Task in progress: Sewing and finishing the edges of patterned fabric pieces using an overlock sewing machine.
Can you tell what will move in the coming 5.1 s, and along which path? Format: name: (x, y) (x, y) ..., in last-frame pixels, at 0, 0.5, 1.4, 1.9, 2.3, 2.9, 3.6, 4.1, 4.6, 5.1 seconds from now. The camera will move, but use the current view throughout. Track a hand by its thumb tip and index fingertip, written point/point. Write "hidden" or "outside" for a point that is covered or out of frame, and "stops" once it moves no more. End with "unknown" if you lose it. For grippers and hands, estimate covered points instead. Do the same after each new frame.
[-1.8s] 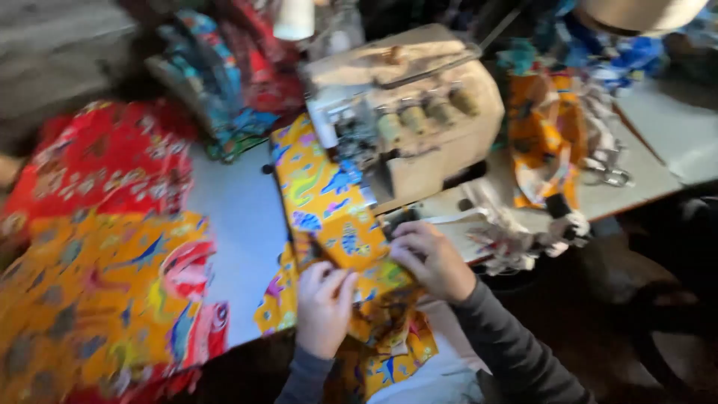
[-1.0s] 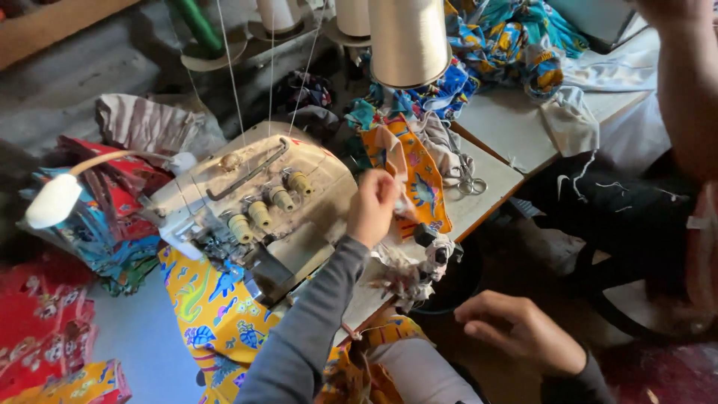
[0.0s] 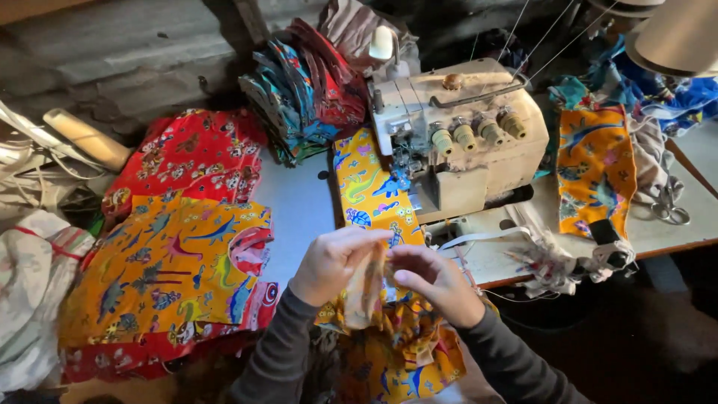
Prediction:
orange dinosaur-print shirt: (381, 213) (381, 213) (351, 260) (356, 273) (369, 266) (403, 263) (344, 225) (386, 244) (404, 374) (389, 287)
orange dinosaur-print sleeve piece: (365, 286) (395, 290) (388, 232) (376, 209) (365, 189) (383, 189) (345, 175) (369, 202) (418, 232) (463, 260)
left hand: (375, 241)/(391, 234) (381, 212)/(383, 207) (375, 156)/(364, 133) (289, 267)/(282, 266) (370, 228)/(372, 213) (416, 232)/(416, 222) (372, 208)/(371, 203) (418, 296)/(419, 288) outside/(309, 377) (298, 264)/(302, 264)
right hand: (391, 277)/(388, 252) (417, 280)/(420, 294) (421, 256)/(433, 264) (415, 257)/(420, 255) (417, 269)/(417, 268) (411, 267)/(422, 276) (409, 228)/(399, 226) (432, 236)/(430, 220) (550, 323)/(523, 333) (486, 242)/(484, 237)

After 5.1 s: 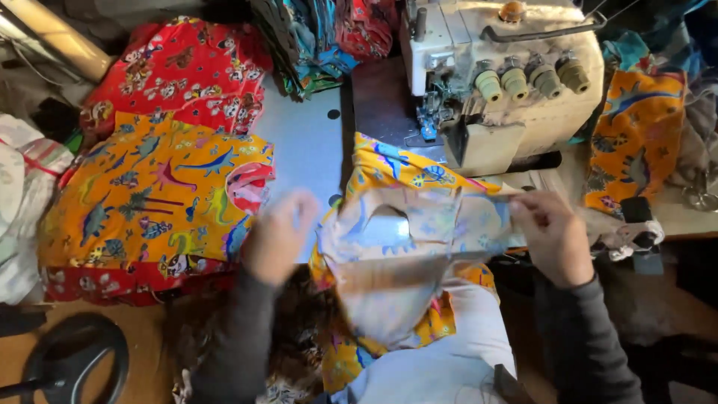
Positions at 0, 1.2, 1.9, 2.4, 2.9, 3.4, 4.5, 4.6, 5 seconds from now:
orange dinosaur-print shirt: (404, 241) (391, 246) (529, 227) (488, 217) (406, 277) (394, 251) (375, 249) (373, 248) (355, 245)
orange dinosaur-print sleeve piece: (485, 222) (465, 223) hidden hidden hidden hidden hidden hidden hidden
left hand: (309, 206)/(313, 207) (335, 267)/(330, 253) (339, 238)/(323, 232) (324, 219)/(301, 219) (364, 172)/(374, 162) (339, 213)/(329, 164) (320, 181)/(316, 165) (317, 177)/(313, 159) (332, 178)/(332, 148)
right hand: (515, 205)/(512, 200) (469, 255)/(464, 246) outside (638, 142)/(650, 116) (443, 252)/(429, 187) (425, 233)/(427, 240) (422, 236)/(441, 228) (429, 239)/(440, 222) (424, 267)/(424, 248)

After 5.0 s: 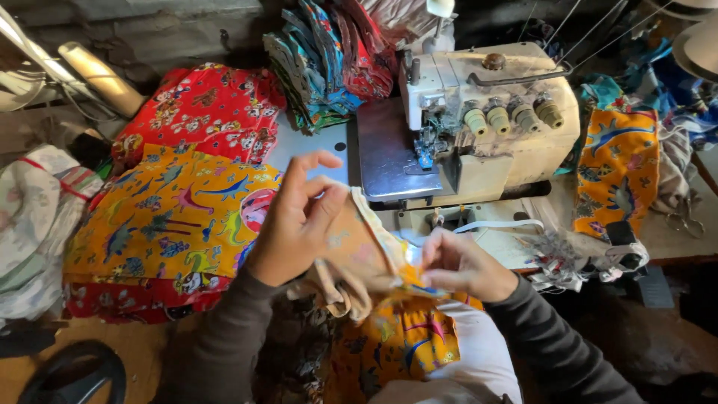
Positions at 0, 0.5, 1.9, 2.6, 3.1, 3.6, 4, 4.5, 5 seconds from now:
orange dinosaur-print shirt: (359, 258) (369, 281) (393, 276) (424, 243) (415, 229) (406, 246) (405, 245) (401, 240) (401, 236)
left hand: (340, 193)/(341, 169) (374, 190)/(390, 144) (325, 196)/(335, 169) (412, 185)/(402, 156) (379, 213)/(356, 214) (388, 303)/(387, 301) (386, 293)/(375, 263) (368, 282)/(362, 256) (358, 272)/(348, 247)
right hand: (424, 283)/(424, 265) (423, 270)/(417, 264) (455, 225)/(459, 235) (487, 258)/(486, 269) (474, 242)/(477, 250) (464, 269)/(461, 270) (457, 309)/(451, 302) (451, 310)/(456, 311) (456, 315)/(466, 315)

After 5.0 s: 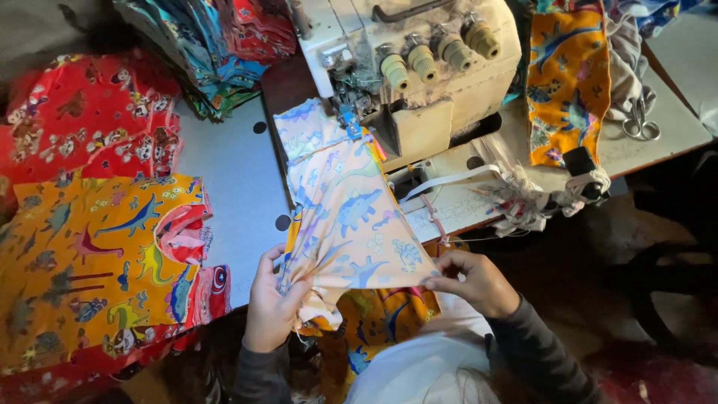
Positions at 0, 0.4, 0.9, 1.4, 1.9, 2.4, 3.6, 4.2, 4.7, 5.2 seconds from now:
orange dinosaur-print shirt: (348, 219) (335, 206) (335, 177) (298, 138) (294, 137) (285, 134) (307, 132) (407, 238) (384, 363) (367, 385)
white tape strip: (449, 178) (449, 178) (449, 178) (426, 187) (423, 116) (373, 143) hidden (455, 181) stops
left hand: (309, 275)/(292, 247) (293, 254)/(277, 225) (342, 178)/(331, 141) (355, 171)/(349, 151) (371, 187)/(358, 184) (331, 168)/(335, 169) (315, 123)/(277, 105) (375, 236)/(377, 209) (142, 367)/(139, 347) outside
right hand: (426, 286)/(436, 283) (413, 293)/(431, 294) (385, 247)/(397, 229) (439, 188)/(441, 169) (421, 149)/(419, 144) (395, 131)/(383, 122) (375, 156)/(381, 184) (454, 196)/(441, 215) (467, 245)/(460, 234) (472, 204)/(464, 212)

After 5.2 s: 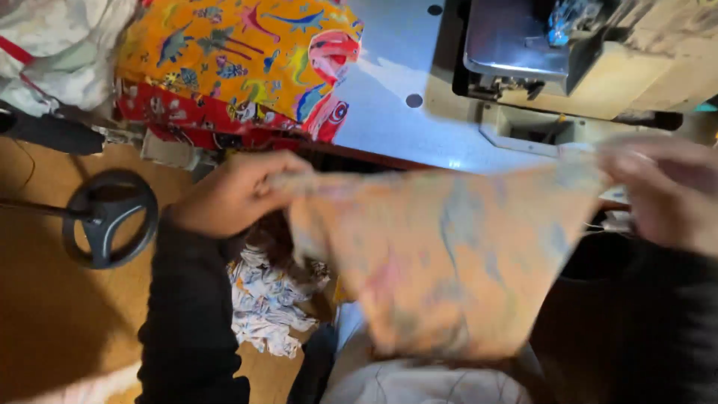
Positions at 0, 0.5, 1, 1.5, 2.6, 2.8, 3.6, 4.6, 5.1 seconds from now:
orange dinosaur-print shirt: (443, 252) (428, 250) (407, 303) (407, 293) (476, 142) (479, 130) (498, 112) (455, 136) (450, 146)
left hand: (296, 195)/(311, 183) (318, 282)/(331, 275) (386, 217)/(385, 209) (366, 216)/(365, 209) (490, 75)/(496, 33) (528, 46)/outside (476, 54)/(459, 47) (406, 159)/(402, 126) (423, 168)/(413, 135)
right hand: (627, 165)/(605, 173) (564, 286)/(553, 286) (441, 254)/(437, 250) (398, 247)/(400, 245) (505, 146)/(499, 151) (524, 131)/(517, 138) (561, 100)/(551, 112) (520, 207)/(507, 220) (511, 218)/(503, 209)

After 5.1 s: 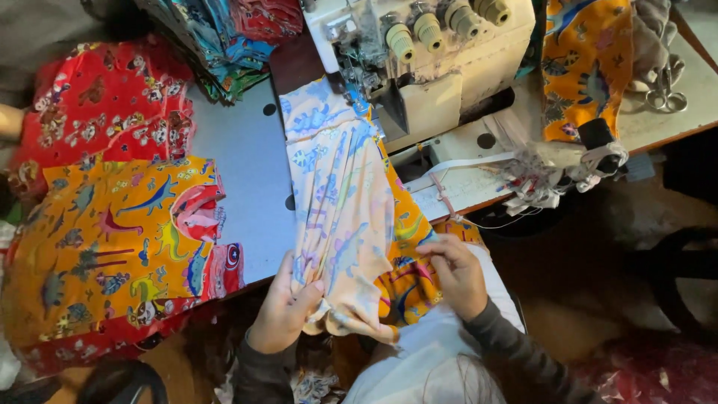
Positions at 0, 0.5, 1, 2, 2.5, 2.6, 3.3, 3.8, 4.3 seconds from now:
orange dinosaur-print shirt: (348, 219) (341, 232) (343, 195) (293, 107) (295, 153) (301, 204) (400, 295) (434, 257) (434, 257)
left hand: (320, 280)/(305, 241) (312, 305)/(318, 260) (296, 265)/(280, 237) (348, 129)/(350, 119) (302, 144)/(301, 139) (368, 207)/(364, 196) (358, 368)/(364, 361) (432, 240)/(428, 230) (423, 234)/(411, 230)
right hand: (433, 254)/(421, 252) (391, 253)/(387, 259) (442, 262)/(456, 243) (373, 145)/(391, 135) (365, 135)/(373, 165) (377, 151)/(370, 160) (479, 266)/(463, 254) (489, 252)/(507, 244) (518, 231)/(523, 240)

